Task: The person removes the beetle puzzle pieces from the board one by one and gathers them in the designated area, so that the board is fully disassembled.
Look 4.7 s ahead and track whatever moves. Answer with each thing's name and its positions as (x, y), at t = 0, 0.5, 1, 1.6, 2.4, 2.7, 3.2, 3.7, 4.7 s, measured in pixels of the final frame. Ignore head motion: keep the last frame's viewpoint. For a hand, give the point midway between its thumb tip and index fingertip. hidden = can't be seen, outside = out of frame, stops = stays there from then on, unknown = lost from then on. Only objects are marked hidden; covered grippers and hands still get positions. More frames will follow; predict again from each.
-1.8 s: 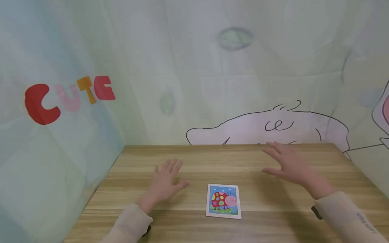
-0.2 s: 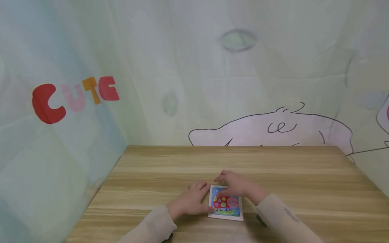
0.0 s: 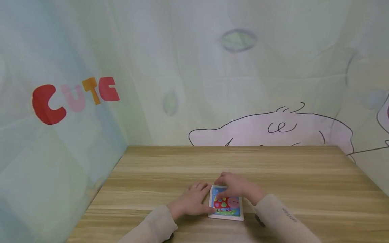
blue corner puzzle piece with red and yellow patch: (216, 192) (217, 192) (216, 191) (217, 191) (217, 191) (217, 190) (217, 190) (217, 190) (236, 171)
right hand: (208, 190) (208, 192) (209, 192) (209, 191) (210, 188) (209, 188) (210, 187) (209, 186) (231, 166)

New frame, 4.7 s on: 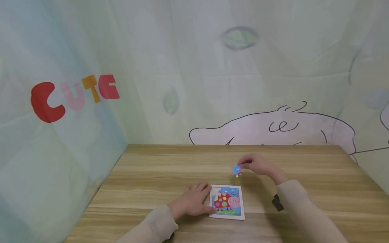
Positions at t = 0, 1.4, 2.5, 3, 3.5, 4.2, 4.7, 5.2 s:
blue corner puzzle piece with red and yellow patch: (237, 171) (256, 169) stops
right hand: (232, 165) (251, 164) (252, 166) (241, 163) (224, 175) (218, 188) stops

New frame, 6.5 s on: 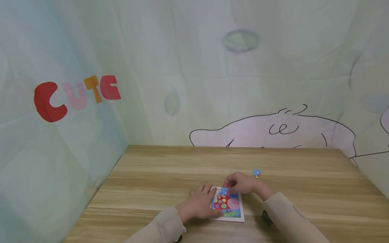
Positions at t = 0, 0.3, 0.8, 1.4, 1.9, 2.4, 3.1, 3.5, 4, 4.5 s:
blue edge puzzle piece with red patch: (225, 192) (225, 192) (225, 191) (227, 189) (242, 182) (260, 175) (272, 172) stops
right hand: (218, 189) (218, 189) (218, 188) (220, 185) (235, 179) (252, 172) (265, 169) stops

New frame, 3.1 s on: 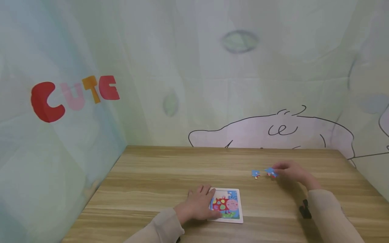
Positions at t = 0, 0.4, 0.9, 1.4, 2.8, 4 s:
right hand: (264, 170) (266, 170) (266, 172) (266, 172) (228, 177) (221, 193)

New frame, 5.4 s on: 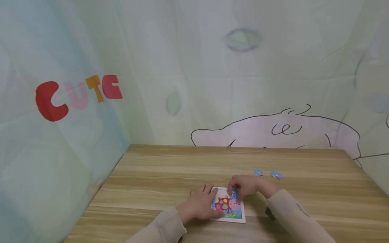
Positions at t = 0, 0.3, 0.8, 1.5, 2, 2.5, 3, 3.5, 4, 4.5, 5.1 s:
blue corner puzzle piece with antennae: (234, 194) (235, 193) (234, 193) (235, 193) (245, 184) (277, 173) (295, 175) (298, 177) stops
right hand: (225, 196) (225, 196) (224, 194) (224, 190) (235, 179) (266, 168) (285, 169) (288, 171) (289, 171) (289, 171) (282, 166)

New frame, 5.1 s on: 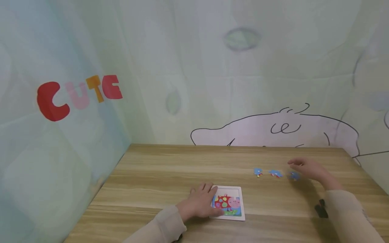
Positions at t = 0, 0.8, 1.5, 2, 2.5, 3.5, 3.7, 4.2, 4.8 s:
right hand: (281, 164) (239, 166) (215, 190) (211, 197) stops

